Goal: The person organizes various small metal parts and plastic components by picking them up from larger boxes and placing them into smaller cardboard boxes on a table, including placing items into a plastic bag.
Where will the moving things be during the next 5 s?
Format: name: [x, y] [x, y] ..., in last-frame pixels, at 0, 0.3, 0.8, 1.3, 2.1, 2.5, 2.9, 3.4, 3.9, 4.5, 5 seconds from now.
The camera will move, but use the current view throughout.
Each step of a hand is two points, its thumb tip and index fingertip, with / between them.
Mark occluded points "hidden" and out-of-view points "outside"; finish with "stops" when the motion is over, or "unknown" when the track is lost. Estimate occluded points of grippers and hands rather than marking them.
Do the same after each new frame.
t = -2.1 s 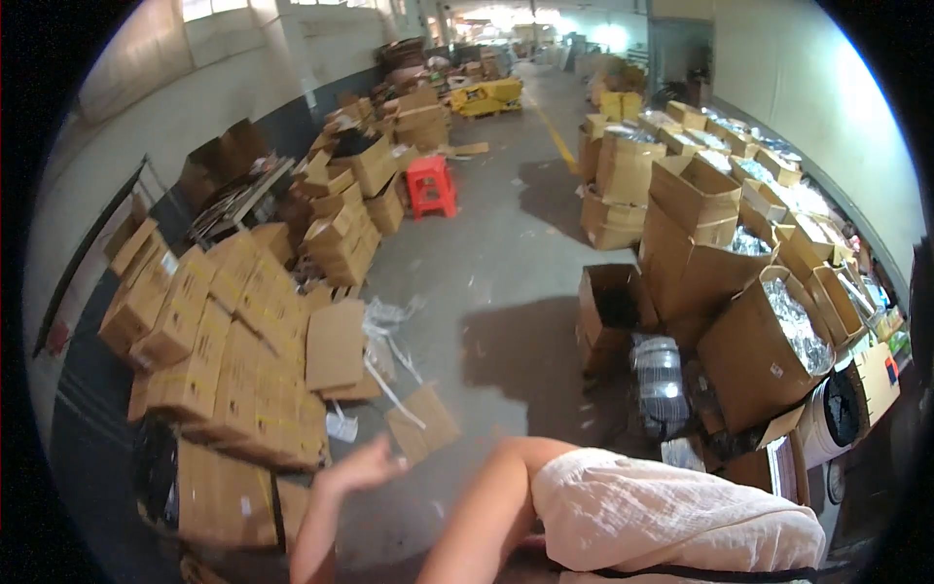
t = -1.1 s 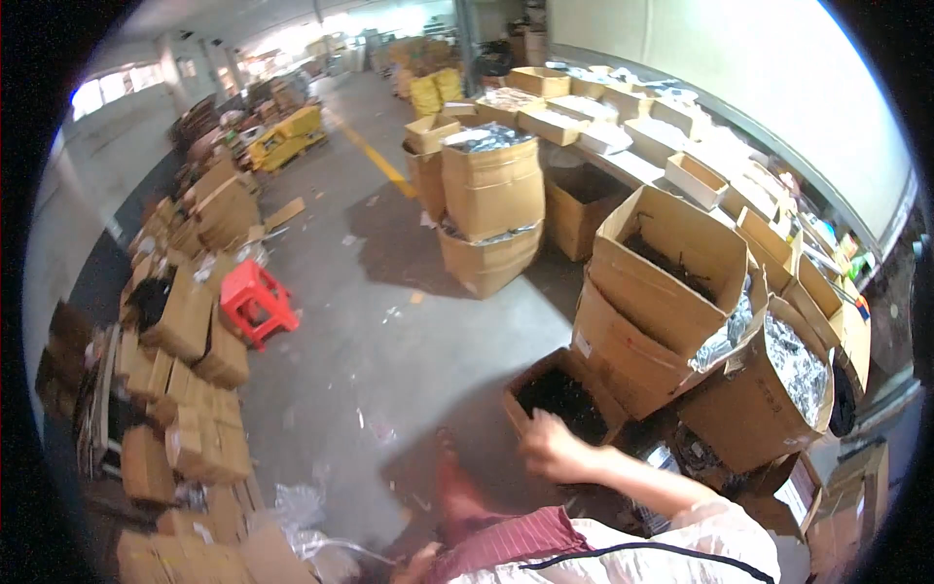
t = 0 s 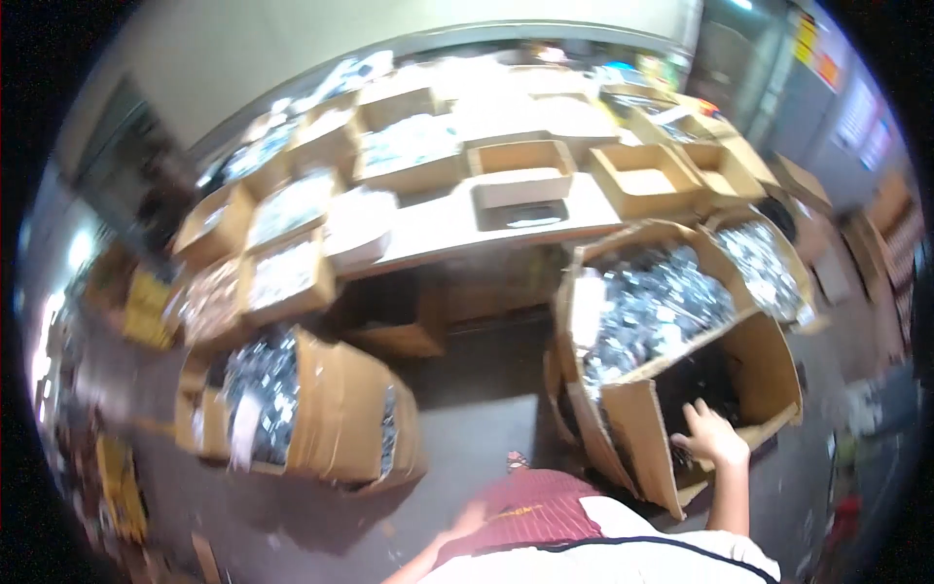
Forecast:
thin black metal hex key: hidden hidden hidden hidden [736, 293] [782, 366] hidden hidden hidden hidden hidden
left hand: [496, 512]/[490, 507] [438, 432]/[437, 423] [428, 338]/[433, 331] [499, 272]/[507, 269] [623, 268]/[638, 271] [607, 291]/[620, 292] [596, 295]/[603, 301] [494, 287]/[504, 288] [419, 266]/[429, 265] [349, 204]/[359, 203] [288, 170]/[287, 167]
right hand: [677, 439]/[691, 410] [667, 436]/[682, 420] [684, 437]/[710, 427] [708, 413]/[714, 412] [735, 310]/[730, 314] [767, 373]/[775, 383] [686, 319]/[688, 345] [615, 172]/[650, 203] [516, 110]/[531, 128] [327, 80]/[345, 85] [427, 153]/[433, 142]

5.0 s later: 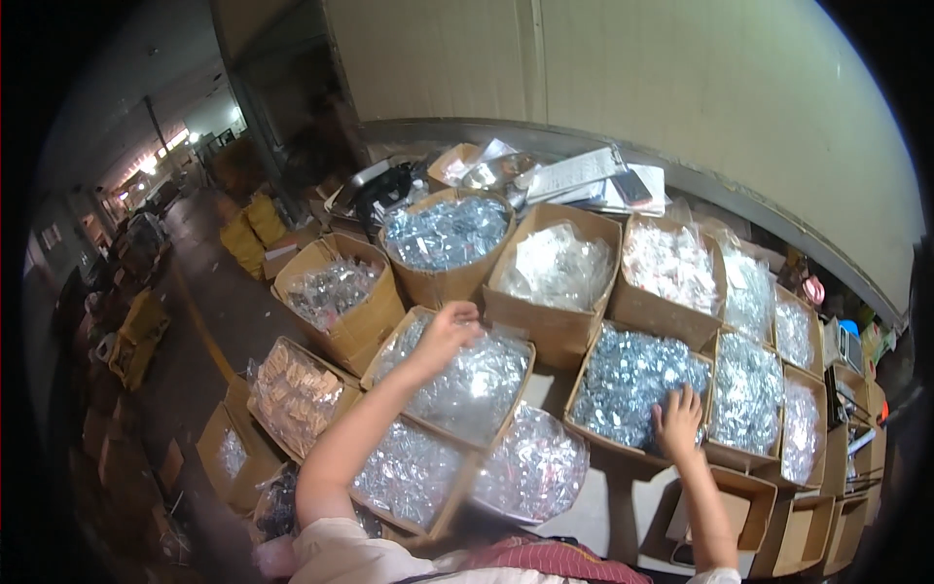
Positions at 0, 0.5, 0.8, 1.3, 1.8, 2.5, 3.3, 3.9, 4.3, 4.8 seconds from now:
small bag of bluish metal brackets: hidden hidden [433, 219] [601, 408] [642, 496] [641, 488] [638, 502] [647, 496] [645, 492] [639, 488]
left hand: [474, 328]/[474, 312] [444, 230]/[427, 232] [424, 206]/[426, 206] [571, 381]/[577, 388] [621, 492]/[634, 488] [626, 483]/[636, 481] [629, 482]/[636, 492] [627, 473]/[643, 484] [623, 473]/[638, 482] [619, 471]/[635, 481]
right hand: [660, 409]/[674, 396] [661, 414]/[673, 402] [661, 412]/[663, 401] [642, 440]/[623, 424] [642, 511]/[655, 484] [667, 503]/[655, 480] [659, 512]/[652, 501] [663, 513]/[659, 500] [664, 506]/[658, 497] [655, 506]/[653, 497]

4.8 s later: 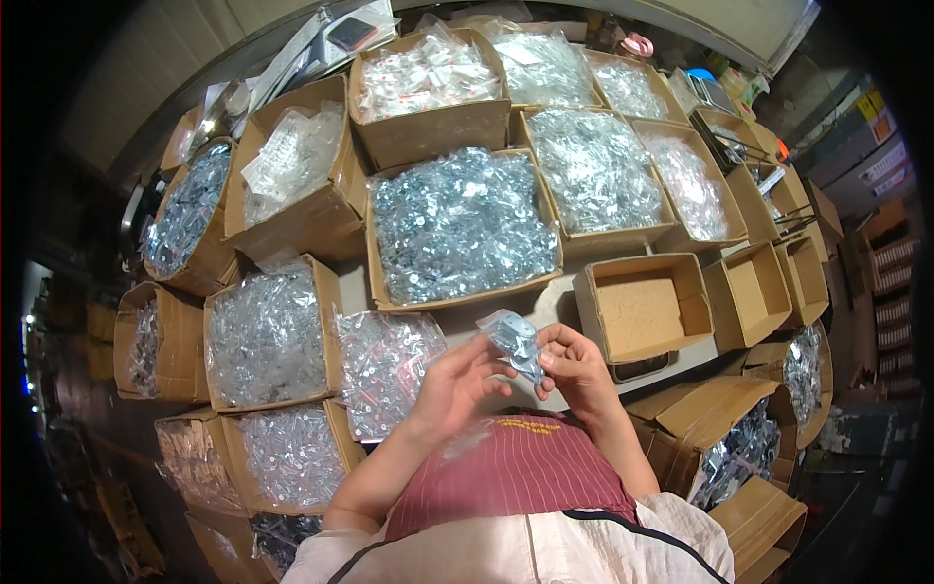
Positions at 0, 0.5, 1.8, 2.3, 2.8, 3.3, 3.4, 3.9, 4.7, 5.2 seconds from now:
small bag of bluish metal brackets: [514, 345] [505, 353] [513, 346] [518, 358] [654, 303] [665, 308] [646, 298] [653, 319] [634, 284] [645, 321]
small clear plastic packet: hidden hidden hidden hidden hidden hidden hidden [307, 124] [614, 281] [627, 316]
small bag of white parts: hidden hidden hidden hidden hidden hidden hidden hidden [427, 84] [483, 97]
left hand: [474, 338]/[507, 336] [496, 355]/[502, 335] [498, 346]/[510, 337] [504, 360]/[517, 343] [446, 328]/[449, 302] [325, 176]/[315, 155] [317, 151]/[304, 138] [323, 108]/[318, 108] [472, 106]/[455, 99] [472, 81]/[486, 88]
right hand: [546, 358]/[539, 346] [537, 359]/[532, 352] [541, 353]/[527, 345] [539, 348]/[520, 350] [670, 301]/[660, 296] [671, 293]/[669, 277] [649, 298]/[654, 275] [652, 314]/[655, 297] [631, 286]/[633, 268] [666, 282]/[654, 265]

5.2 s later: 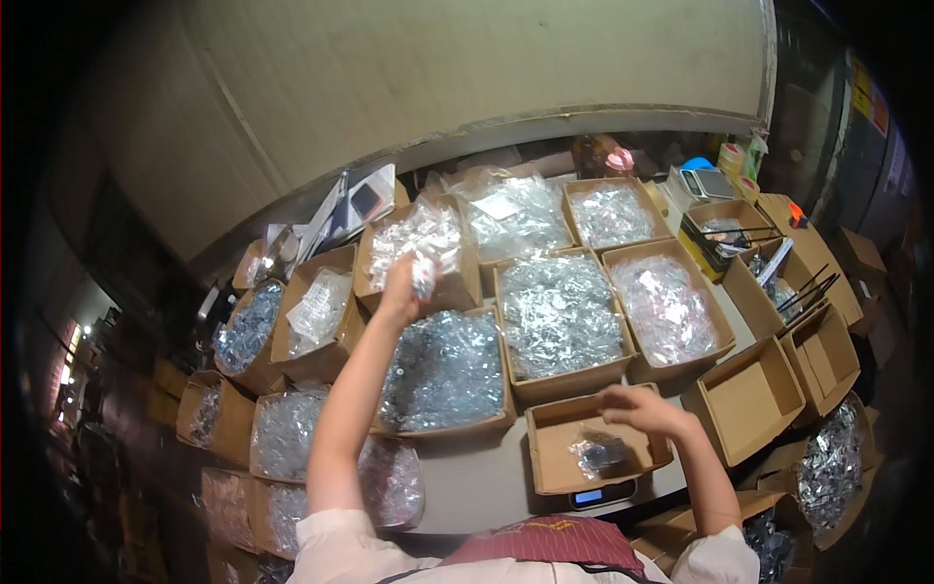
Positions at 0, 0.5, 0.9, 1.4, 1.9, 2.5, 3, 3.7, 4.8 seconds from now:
small bag of white parts: [423, 276] [559, 450] stops
clear bag of silver screws: hidden hidden [484, 230] [500, 231] [527, 337] [549, 367] [570, 402] [560, 425] [575, 420]
clear bag of small metal fasteners: hidden hidden hidden hidden [622, 229] [604, 253] hidden hidden hidden
red-striped zip bag of screws: hidden hidden hidden hidden hidden hidden [664, 284] [669, 291] [603, 337]
left hand: [423, 259]/[435, 262] [523, 295]/[520, 293] [487, 229]/[488, 225] [496, 222]/[503, 216] [523, 306]/[533, 320] [546, 341]/[564, 337] [583, 373]/[588, 377] [567, 392]/[576, 390] [573, 398]/[584, 394]
right hand: [606, 416]/[600, 399] [614, 295]/[607, 288] [646, 284]/[640, 282] [614, 250]/[618, 245] [617, 225]/[616, 227] [616, 240]/[608, 245] [659, 287]/[660, 285] [680, 268]/[680, 272] [620, 337]/[617, 335]

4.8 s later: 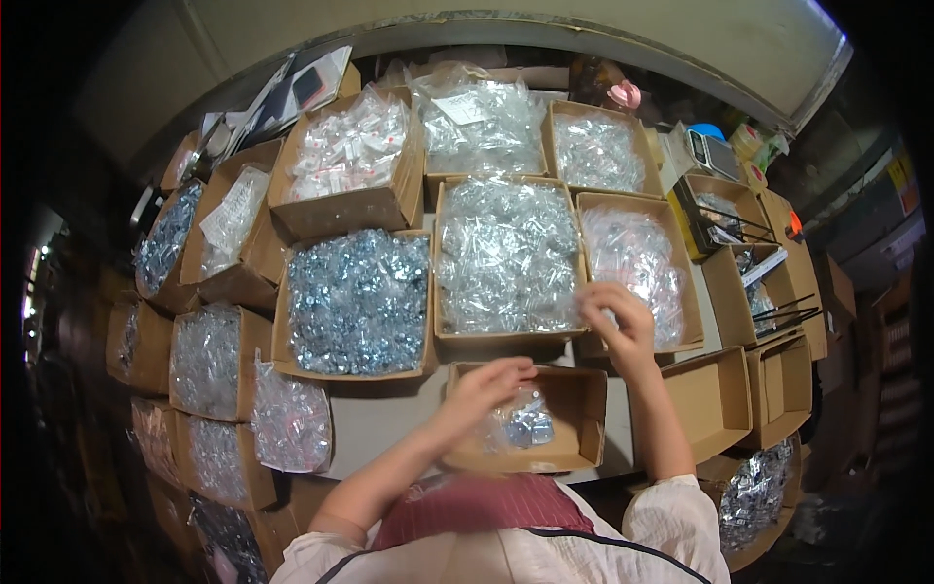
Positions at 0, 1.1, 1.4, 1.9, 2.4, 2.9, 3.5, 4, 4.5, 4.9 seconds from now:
small bag of bluish metal fittings: hidden [370, 329] [432, 367] [518, 401] hidden hidden hidden hidden hidden hidden
small transparent hardware bag: hidden hidden hidden hidden [204, 303] [182, 325] hidden hidden hidden hidden
small bag of shiny metal plates: hidden hidden hidden hidden hidden hidden hidden [139, 319] [127, 328] [281, 383]
left hand: [513, 374]/[528, 365] [389, 335]/[370, 333] [421, 341]/[414, 357] [357, 342]/[370, 344] [231, 310]/[226, 299] [170, 317]/[179, 309] [155, 329]/[148, 322] [152, 323]/[153, 314] [124, 312]/[131, 305] [257, 346]/[270, 361]
right hand: [587, 316]/[584, 311] [547, 387]/[541, 375] [499, 405]/[500, 367] [522, 411]/[528, 403] [411, 422]/[402, 406] [392, 440]/[387, 433] [389, 438]/[386, 435] [395, 435]/[391, 420] [399, 432]/[397, 427] [383, 430]/[380, 423]

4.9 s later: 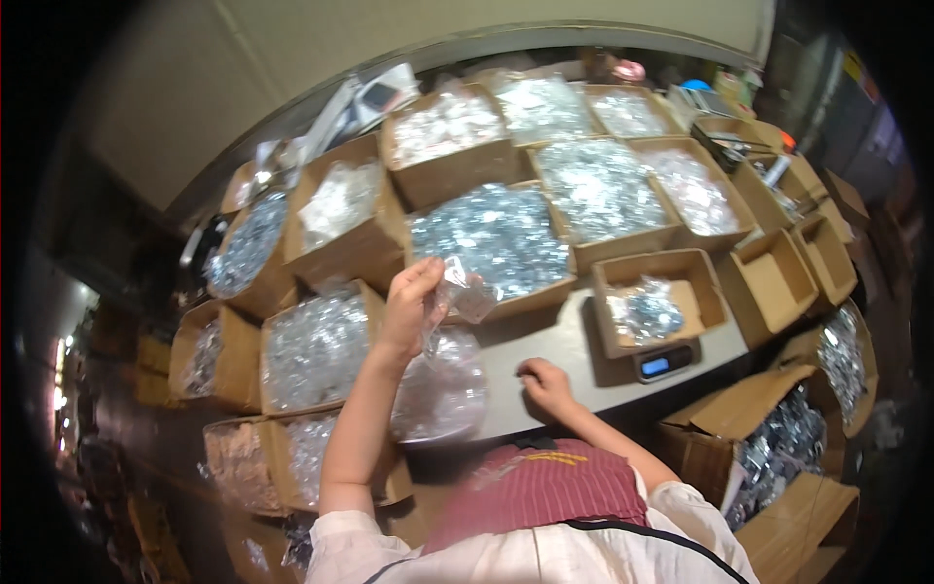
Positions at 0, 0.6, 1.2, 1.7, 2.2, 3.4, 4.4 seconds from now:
small bag of shiny metal plates: [464, 292] [646, 268] [688, 292] stops
small bag of silver fittings: hidden hidden [413, 348] [360, 380] hidden hidden hidden
small bag of wooden dowels: hidden hidden hidden hidden hidden [237, 449] [672, 261]
left hand: [433, 261]/[447, 276] [634, 231]/[652, 247] [431, 339]/[417, 335] [347, 367]/[348, 363] [348, 425]/[340, 425] [242, 451]/[235, 446] [637, 286]/[644, 270]
right hand: [528, 378]/[523, 372] [534, 382]/[531, 384] [542, 381]/[533, 384] [547, 373]/[539, 372] [549, 369]/[541, 368] [549, 368]/[542, 362] [539, 385]/[532, 386]

